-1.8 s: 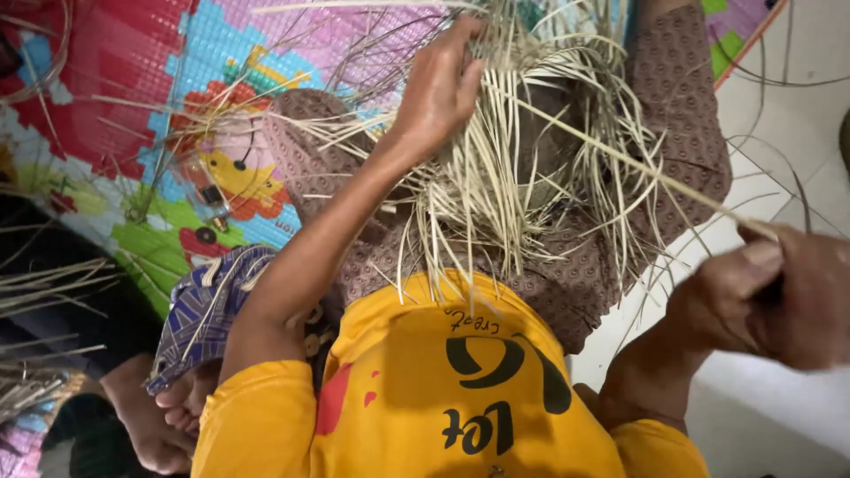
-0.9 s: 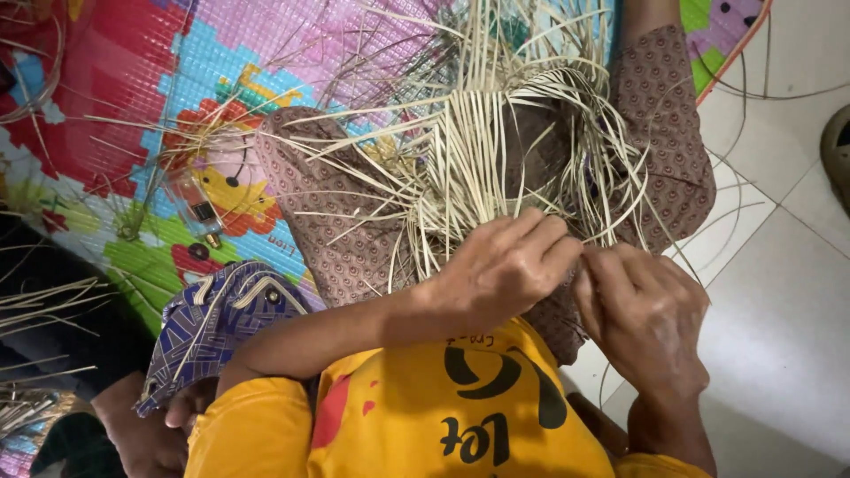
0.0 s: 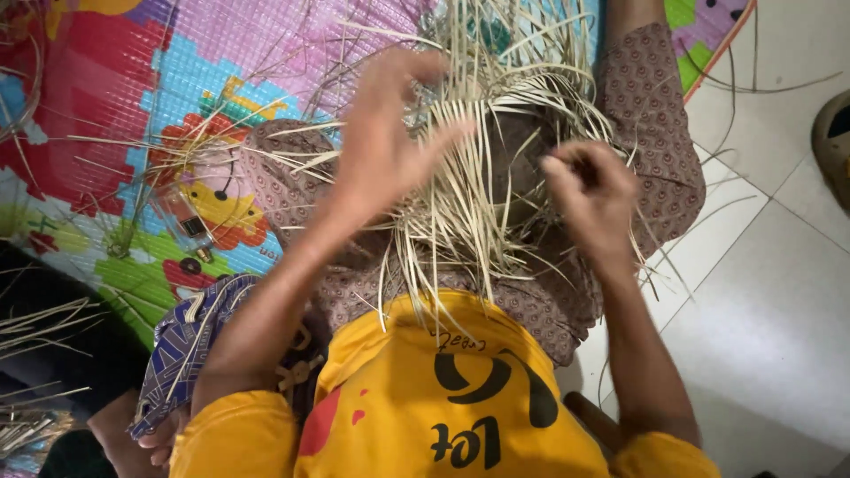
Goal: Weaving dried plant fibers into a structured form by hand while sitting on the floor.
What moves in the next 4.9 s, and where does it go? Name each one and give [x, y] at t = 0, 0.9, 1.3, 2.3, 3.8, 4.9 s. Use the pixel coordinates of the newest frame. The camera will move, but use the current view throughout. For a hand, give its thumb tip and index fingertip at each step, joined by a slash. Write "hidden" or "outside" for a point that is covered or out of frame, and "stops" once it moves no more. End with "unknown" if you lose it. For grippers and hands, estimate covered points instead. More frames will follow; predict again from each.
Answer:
left hand: [473, 120]/[443, 71] [483, 82]/[458, 85] [484, 90]/[462, 75] [500, 102]/[481, 96] [450, 93]/[446, 98] [431, 104]/[423, 104]
right hand: [551, 163]/[555, 159] [492, 139]/[488, 134] [479, 215]/[480, 208] [511, 116]/[509, 85] [507, 131]/[512, 145] [378, 153]/[348, 105]

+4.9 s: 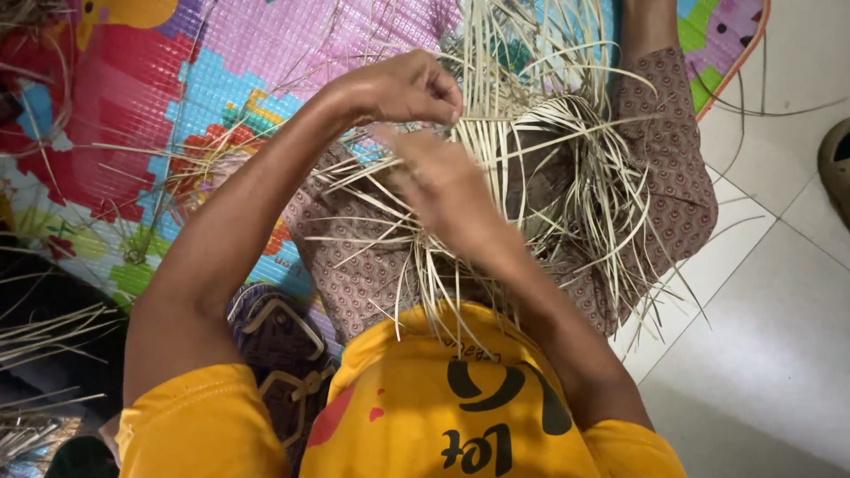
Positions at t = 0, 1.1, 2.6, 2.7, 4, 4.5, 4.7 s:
partly woven straw basket: [518, 179] [503, 185] [494, 185] stops
left hand: [449, 126]/[442, 126] [454, 113]/[464, 74] [452, 116]/[450, 78] [451, 116]/[453, 80] [457, 121]/[460, 75] stops
right hand: [398, 171]/[373, 125] [476, 106]/[482, 115] [462, 100]/[464, 101] [465, 102]/[465, 102] [475, 146]/[484, 117] [470, 126]/[472, 116] [475, 116]/[476, 105]

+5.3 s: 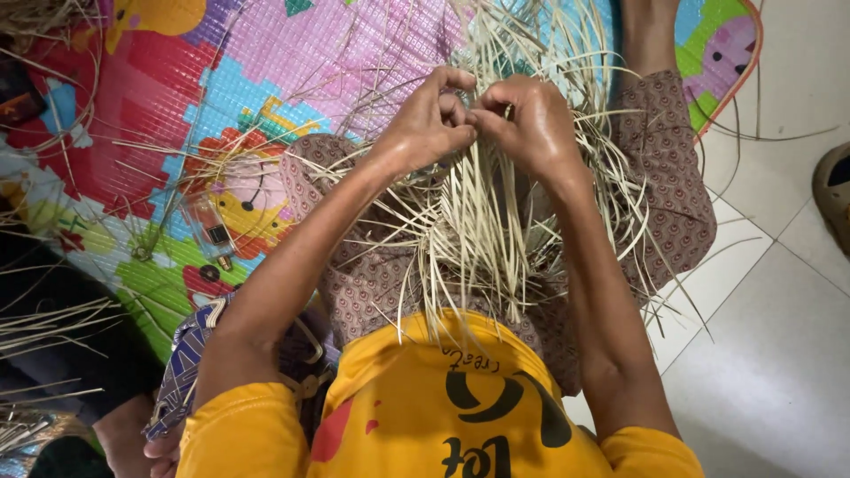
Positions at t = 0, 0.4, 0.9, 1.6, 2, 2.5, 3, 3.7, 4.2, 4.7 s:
left hand: [471, 136]/[473, 86] [464, 135]/[469, 99] [464, 131]/[467, 124] [473, 129]/[468, 119] [468, 129]/[464, 121] [465, 131]/[467, 125] [469, 129]/[471, 116] [474, 126]/[472, 123] stops
right hand: [478, 110]/[484, 120] [507, 137]/[504, 138] [485, 164]/[494, 148] [469, 115]/[480, 117] [476, 113]/[477, 116] [479, 114]/[483, 111] [474, 148]/[476, 143] [490, 119]/[493, 118] [487, 118]/[491, 116] [482, 154]/[482, 146]

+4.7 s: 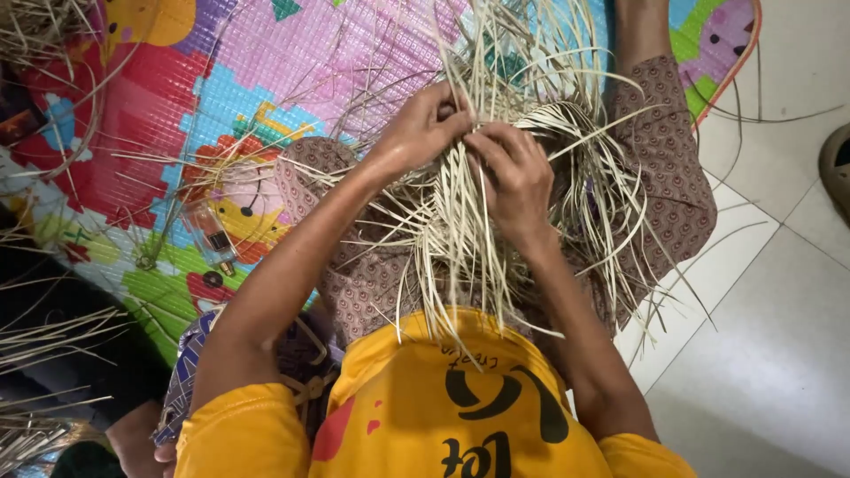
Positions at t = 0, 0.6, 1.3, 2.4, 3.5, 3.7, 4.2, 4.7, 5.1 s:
left hand: [467, 119]/[466, 117] [467, 129]/[468, 106] [478, 126]/[474, 116] [476, 127]/[448, 129] [475, 127]/[467, 120] [480, 124]/[468, 126] [483, 127]/[470, 130] [487, 127]/[468, 141] [478, 130]/[477, 125]
right hand: [473, 147]/[472, 139] [497, 87]/[493, 84] [488, 117]/[486, 101] [489, 154]/[488, 138] [491, 107]/[491, 105] [490, 106]/[484, 107] [485, 140]/[486, 132] [506, 122]/[502, 121] [543, 83]/[541, 66]

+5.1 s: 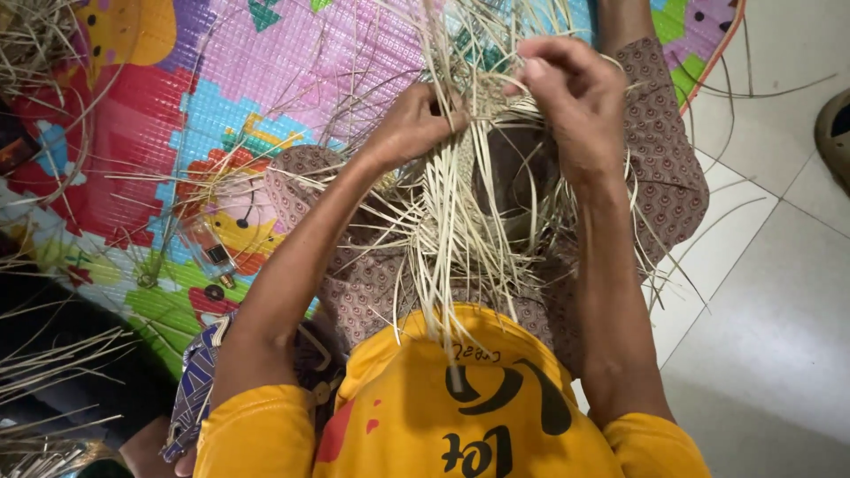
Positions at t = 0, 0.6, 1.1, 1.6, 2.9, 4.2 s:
left hand: [467, 121]/[466, 116] [469, 125]/[466, 114] [469, 122]/[464, 114] [468, 121]/[460, 116] [472, 114]/[450, 108] [489, 122]/[477, 116]
right hand: [526, 69]/[523, 52] [533, 185]/[528, 176] [508, 167]/[498, 143] [474, 109]/[472, 89] [485, 136]/[481, 138] [495, 135]/[496, 130]

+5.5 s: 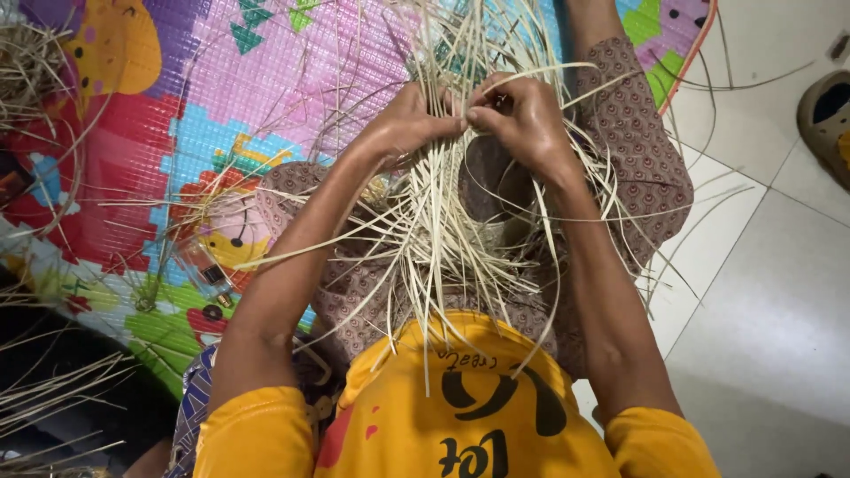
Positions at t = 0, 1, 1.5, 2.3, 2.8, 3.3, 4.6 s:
partly woven straw basket: [483, 183] [482, 179] [481, 179] [472, 169] [480, 164] [476, 164] [483, 176]
left hand: [466, 130]/[430, 92] [467, 122]/[444, 90] [468, 124]/[464, 111] [453, 121]/[442, 120] [475, 106]/[436, 76] [477, 120]/[445, 82] [471, 119]/[451, 77]
right hand: [473, 117]/[470, 112] [483, 108]/[483, 110] [479, 62]/[478, 42] [491, 36]/[490, 60] [424, 217]/[428, 225] [494, 129]/[493, 109] [487, 114]/[482, 102]

